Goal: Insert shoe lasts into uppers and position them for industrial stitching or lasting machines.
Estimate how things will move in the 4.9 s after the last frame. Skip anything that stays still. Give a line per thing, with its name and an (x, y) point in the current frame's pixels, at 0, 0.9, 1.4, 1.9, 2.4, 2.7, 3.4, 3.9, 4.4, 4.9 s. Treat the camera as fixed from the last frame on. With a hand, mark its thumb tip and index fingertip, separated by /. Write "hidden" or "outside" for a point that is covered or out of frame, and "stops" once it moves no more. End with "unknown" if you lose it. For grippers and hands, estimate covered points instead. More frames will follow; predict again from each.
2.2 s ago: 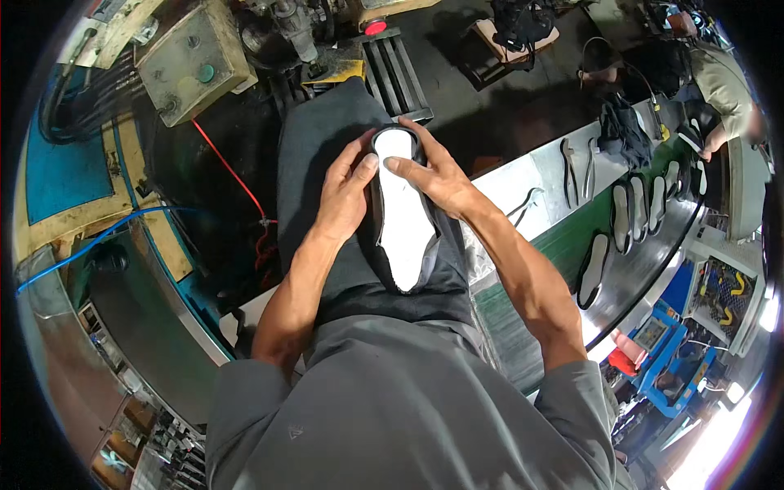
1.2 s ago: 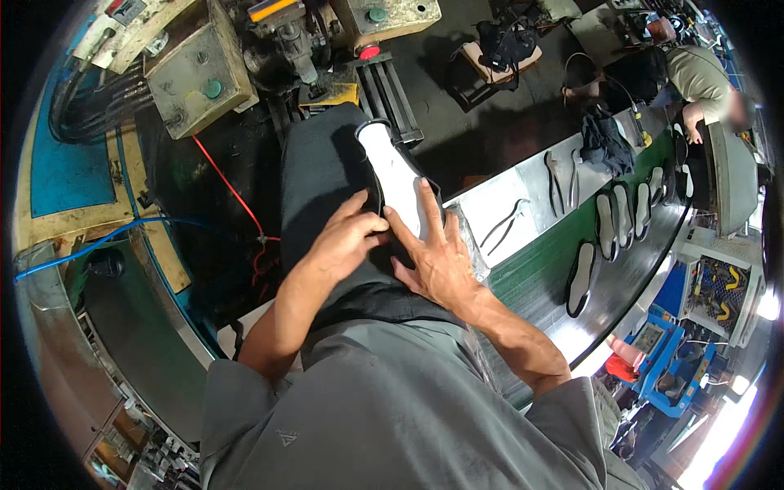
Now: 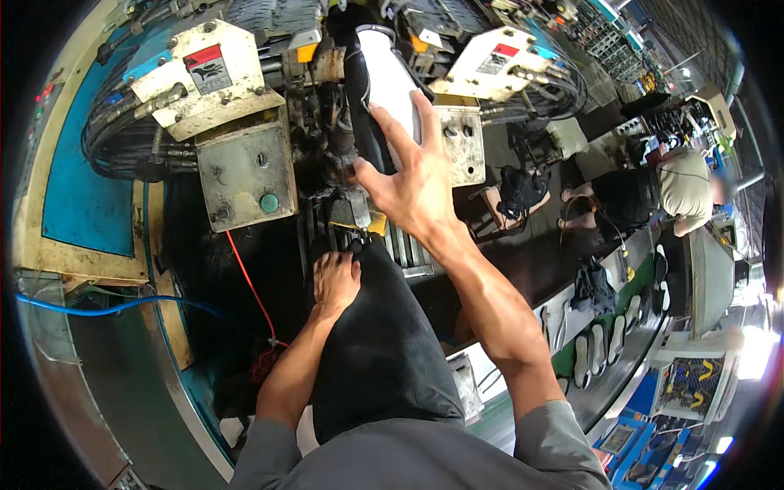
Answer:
black shoe on a last with white insole: (386, 104) (369, 81) (357, 23) (424, 45) (486, 104) (525, 152) (593, 271) stops
black shoe on a last with white insole: (581, 361) (581, 361) (581, 361) (581, 361) (581, 361) (584, 405) (580, 398) (410, 375) (413, 373) (417, 371)
left hand: (357, 263)/(350, 257) (342, 267)/(338, 260) (345, 268)/(342, 261) (337, 272)/(335, 266) (328, 254)/(325, 244) (309, 252)/(309, 242) (519, 336)/(519, 307) (411, 341)/(412, 308) (411, 337)/(415, 312) (419, 340)/(425, 313)
right hand: (366, 166)/(380, 111) (336, 144)/(344, 88) (325, 65)/(339, 25) (307, 73)/(327, 53) (502, 402)/(509, 394) (535, 424)/(554, 418) (511, 386)/(509, 375) (409, 365)/(424, 317) (420, 364)/(431, 317) (422, 358)/(426, 305)

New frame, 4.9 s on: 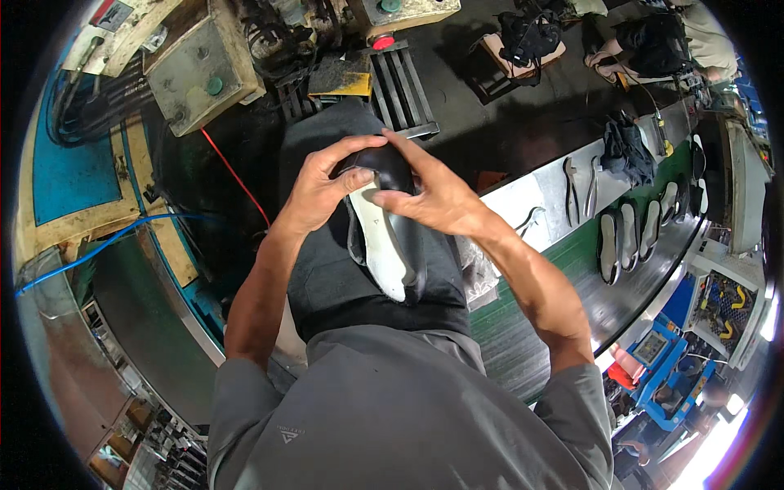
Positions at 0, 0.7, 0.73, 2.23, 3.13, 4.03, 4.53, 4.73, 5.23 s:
black shoe on a last with white insole: outside outside outside outside outside hidden (140, 136) (167, 177) (231, 166)
black shoe on a last with white insole: (385, 224) (402, 225) (402, 225) (398, 212) (413, 198) (372, 1) outside outside outside
left hand: (372, 176)/(381, 144) (374, 177)/(379, 153) (375, 177)/(379, 153) (385, 235)/(386, 201) (347, 112)/(353, 111) outside (134, 197)/(176, 137) (164, 226)/(194, 177) (212, 202)/(238, 163)
right hand: (377, 200)/(384, 136) (396, 176)/(395, 141) (396, 176)/(396, 141) (405, 276)/(388, 229) (388, 266)/(378, 219) (378, 120)/(374, 37) (251, 7)/outside (243, 19)/outside outside

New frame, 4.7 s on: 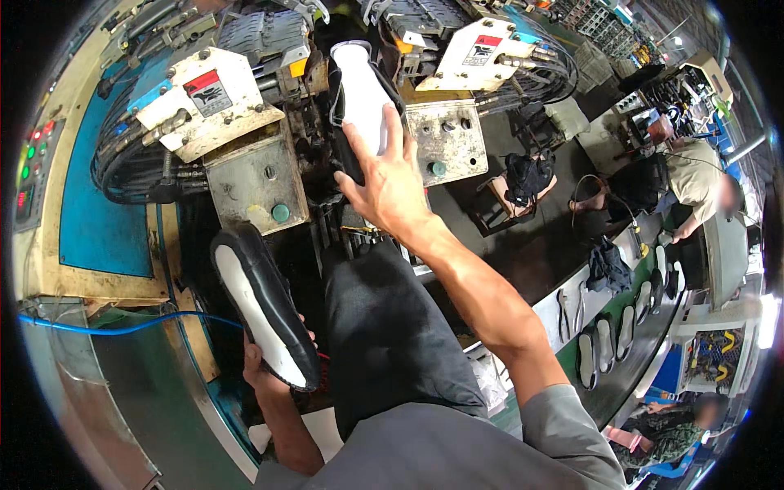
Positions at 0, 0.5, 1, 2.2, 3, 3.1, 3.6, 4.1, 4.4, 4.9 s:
black shoe on a last with white insole: (263, 306) (316, 308) (341, 281) (320, 351) hidden hidden hidden hidden hidden hidden
black shoe on a last with white insole: (365, 110) (362, 90) (346, 47) (339, 42) stops
black shoe on a last with white insole: (587, 360) (587, 360) (587, 360) (587, 360) (583, 363) (578, 359) (567, 376) (528, 352) (447, 368) (435, 376)
left hand: (250, 346)/(270, 302) (299, 334)/(312, 299) (325, 300)/(333, 273) (314, 381)/(307, 351) (208, 351)/(196, 338) (231, 344)/(221, 329) (342, 300)/(335, 280) (523, 334)/(518, 296) (449, 330)/(448, 298) (424, 337)/(422, 311)
right hand: (346, 177)/(350, 124) (341, 151)/(343, 97) (321, 85)/(331, 48) (345, 335)/(352, 302) (571, 368)/(587, 356) (573, 378)/(592, 362) (559, 384)/(571, 382) (514, 373)/(516, 359) (442, 394)/(456, 351) (420, 359)/(437, 309)

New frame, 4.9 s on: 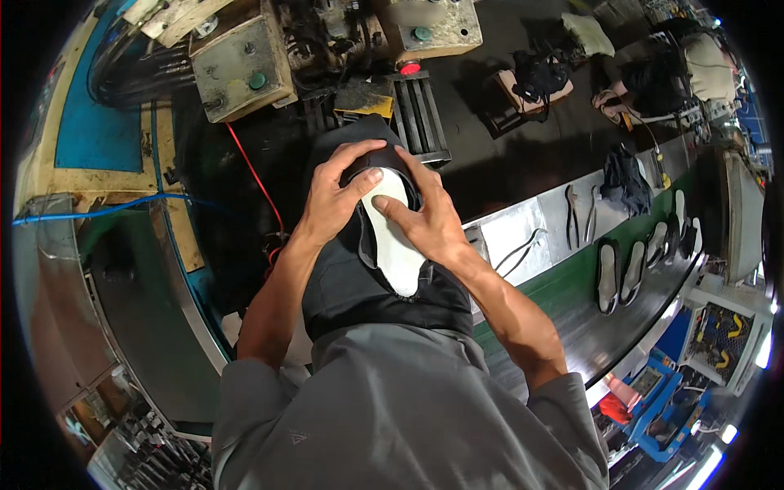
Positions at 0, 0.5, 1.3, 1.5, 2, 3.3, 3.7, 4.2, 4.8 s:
black shoe on a last with white insole: outside outside outside outside outside outside (259, 7) (217, 149) (289, 136)
black shoe on a last with white insole: (392, 227) (445, 194) (447, 192) (439, 195) (427, 210) (460, 41) hidden outside outside
left hand: (380, 174)/(382, 148) (383, 179)/(395, 150) (399, 183)/(400, 161) (404, 182)/(400, 161) (405, 242)/(390, 208) (290, 14)/(307, 13) (234, 27)/(258, 9) (201, 199)/(229, 166) (274, 187)/(289, 159)
right hand: (378, 206)/(403, 150) (417, 196)/(414, 142) (420, 182)/(418, 154) (414, 182)/(417, 155) (429, 245)/(443, 221) (446, 234)/(449, 181) (341, 31)/outside (308, 22)/outside outside

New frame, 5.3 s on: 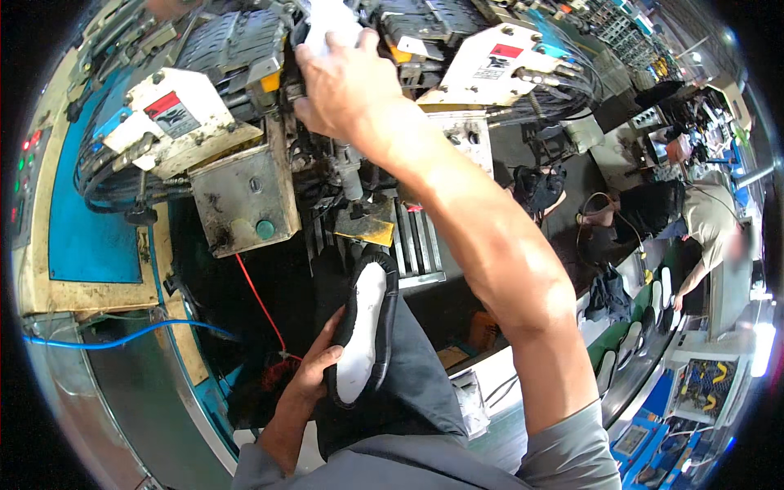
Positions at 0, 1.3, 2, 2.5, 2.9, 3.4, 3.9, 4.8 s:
black shoe on a last with white insole: (364, 327) (363, 377) (394, 374) (391, 370) (392, 361) (393, 365) stops
silver lasting pliers with curved jaws: (500, 390) (500, 390) (500, 390) (500, 390) (512, 373) (501, 382) (422, 410) (417, 406)
left hand: (341, 350)/(346, 309) (357, 416)/(338, 359) (402, 417)/(361, 371) (391, 413)/(362, 376) (395, 394)/(366, 353) (399, 402)/(369, 356) stops
right hand: (302, 98)/(317, 50) (393, 355)/(380, 322) (387, 401)/(416, 332) (412, 384)/(411, 340) (498, 365)/(521, 367) (506, 374)/(493, 369) (435, 410)/(436, 399) (423, 409)/(437, 405)

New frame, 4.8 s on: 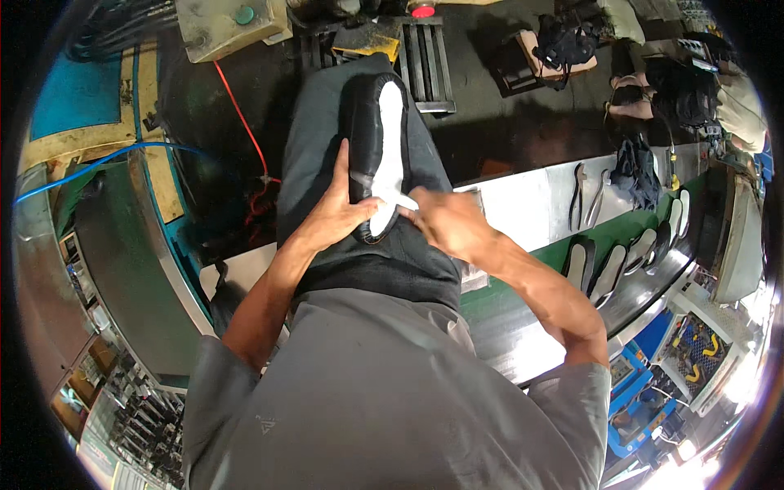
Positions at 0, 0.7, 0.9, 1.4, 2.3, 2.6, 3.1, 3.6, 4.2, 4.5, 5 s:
black shoe on a last with white insole: (380, 157) (230, 184) (134, 231) hidden hidden hidden hidden hidden hidden hidden hidden
black shoe on a last with white insole: (578, 266) (578, 266) (578, 266) (578, 266) (571, 283) (601, 263) (399, 191) (380, 208) (384, 200) (399, 186) (426, 183)
silver lasting pliers with curved jaws: (394, 197) (467, 173) (472, 168) (492, 194) (521, 235) stops
left hand: (376, 199)/(347, 142) (232, 210)/(219, 191) (146, 230)/(131, 228) (199, 152)/(195, 136) (451, 178)/(459, 149) (510, 227)/(519, 185) (362, 172)/(356, 111) (332, 108)/(351, 91) (365, 130)/(368, 95) (375, 143)/(391, 101) (385, 118)/(397, 93)
right hand: (406, 215)/(426, 214) (466, 174)/(458, 191) (471, 171)/(463, 187) (487, 238)/(504, 236) (546, 283)/(551, 279) (539, 249)/(539, 237) (406, 195)/(423, 155) (365, 166)/(397, 98) (361, 165)/(389, 101) (397, 158)/(410, 89) (409, 137)/(417, 96)

